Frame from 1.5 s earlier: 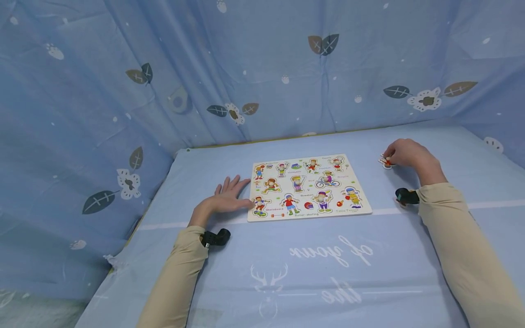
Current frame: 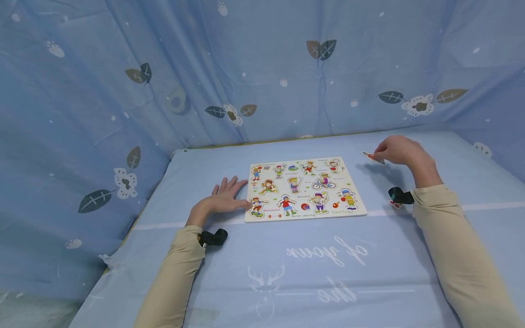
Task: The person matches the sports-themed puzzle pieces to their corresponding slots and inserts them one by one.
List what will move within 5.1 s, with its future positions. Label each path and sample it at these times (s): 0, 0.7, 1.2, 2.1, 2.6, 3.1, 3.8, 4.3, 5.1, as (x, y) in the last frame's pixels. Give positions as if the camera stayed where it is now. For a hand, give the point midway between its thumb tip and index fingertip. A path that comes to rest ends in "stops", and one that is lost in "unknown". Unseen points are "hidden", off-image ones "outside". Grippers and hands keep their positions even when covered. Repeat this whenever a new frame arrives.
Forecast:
roller skater puzzle piece: (372, 157) (366, 158) (361, 154) (353, 165) (334, 164) (321, 163) (319, 168) (310, 181) (290, 192)
right hand: (374, 159) (365, 159) (361, 157) (353, 165) (333, 162) (319, 162) (316, 167) (307, 181) (288, 194)

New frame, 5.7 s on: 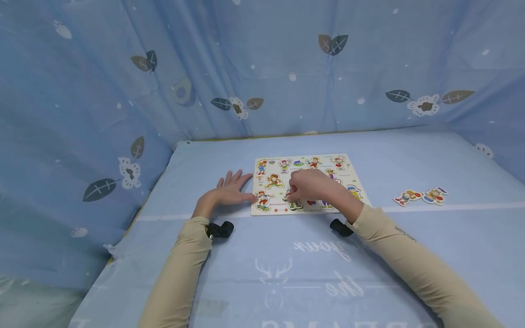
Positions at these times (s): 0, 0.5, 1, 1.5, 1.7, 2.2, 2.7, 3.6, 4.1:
right hand: (291, 199) (292, 202) (292, 203) (309, 195) (320, 193) (352, 191) (380, 192) (405, 202) (402, 201)

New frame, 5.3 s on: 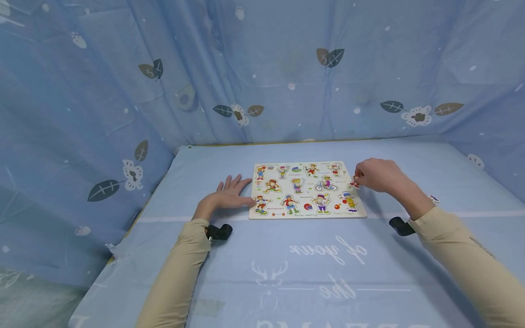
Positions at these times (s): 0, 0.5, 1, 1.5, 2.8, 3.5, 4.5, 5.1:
basketball player puzzle piece: (355, 181) (339, 173) (320, 166) (298, 156) (258, 172) stops
right hand: (356, 182) (340, 175) (320, 168) (300, 159) (261, 169) (260, 177) (257, 174) (283, 177)

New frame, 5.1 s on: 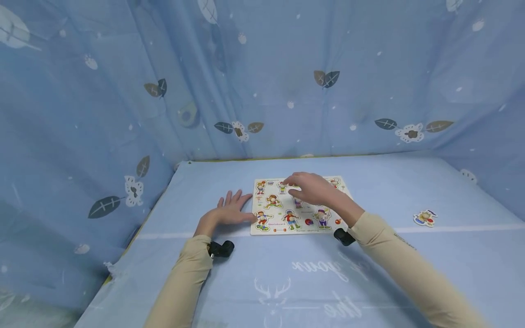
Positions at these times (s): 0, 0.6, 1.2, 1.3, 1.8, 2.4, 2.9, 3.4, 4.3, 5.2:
table tennis player puzzle piece: (425, 219) (425, 219) (425, 219) (425, 219) (425, 219) (426, 217) (428, 217) (413, 211) (383, 205) (351, 213)
right hand: (284, 190) (331, 195) (388, 201) (396, 203) (420, 213) (425, 218) (426, 218) (413, 214) (382, 207) (350, 212)

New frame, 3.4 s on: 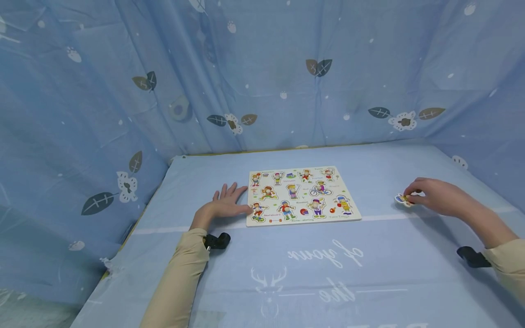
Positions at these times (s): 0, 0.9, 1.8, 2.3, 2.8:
table tennis player puzzle piece: (405, 199) (376, 194) (345, 202) stops
right hand: (406, 202) (375, 196) (343, 202) stops

